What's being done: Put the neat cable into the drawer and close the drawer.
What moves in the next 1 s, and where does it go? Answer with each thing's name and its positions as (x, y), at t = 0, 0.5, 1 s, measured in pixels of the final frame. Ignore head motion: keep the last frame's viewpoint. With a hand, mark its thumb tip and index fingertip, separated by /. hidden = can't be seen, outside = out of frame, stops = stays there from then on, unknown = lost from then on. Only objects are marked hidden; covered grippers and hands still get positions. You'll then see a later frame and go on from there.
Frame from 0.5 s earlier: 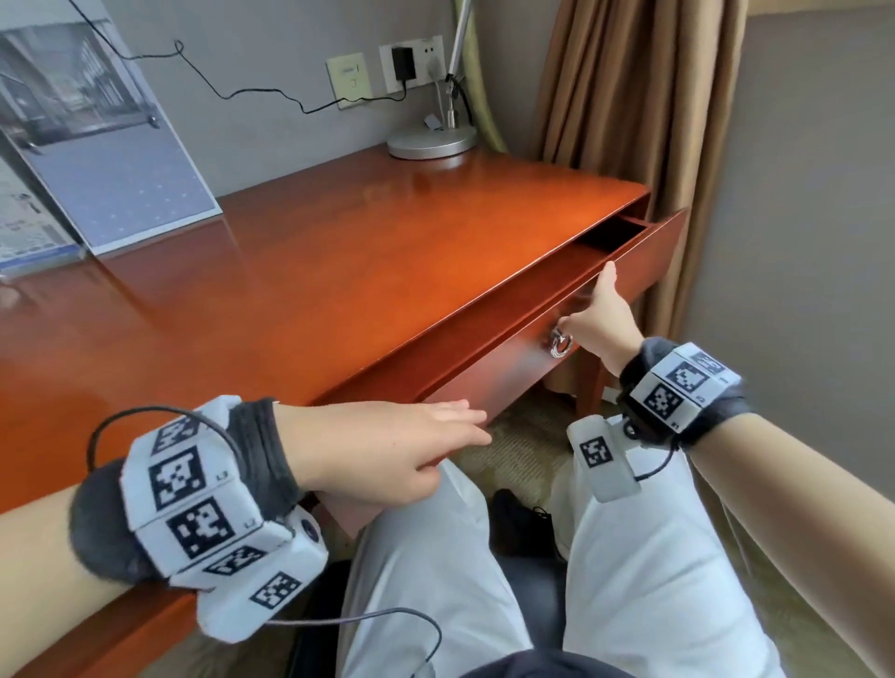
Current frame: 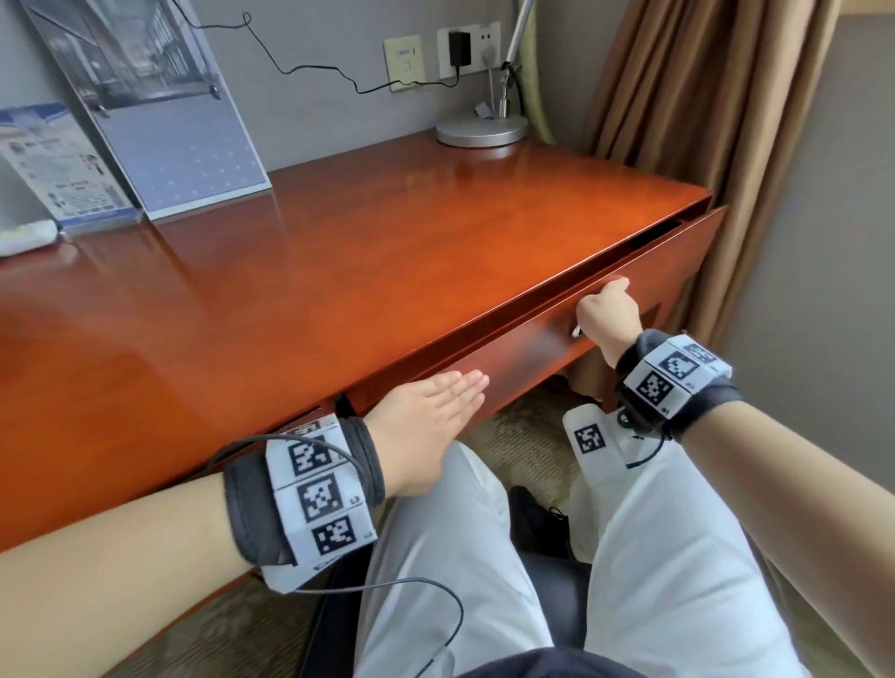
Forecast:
red-brown wooden drawer with metal ring pull: (552, 333) (542, 319) (545, 316)
left hand: (448, 436)/(487, 384) (423, 429)/(466, 368) (425, 426)/(463, 366)
right hand: (603, 298)/(628, 286) (582, 292)/(575, 287) (595, 283)/(589, 280)

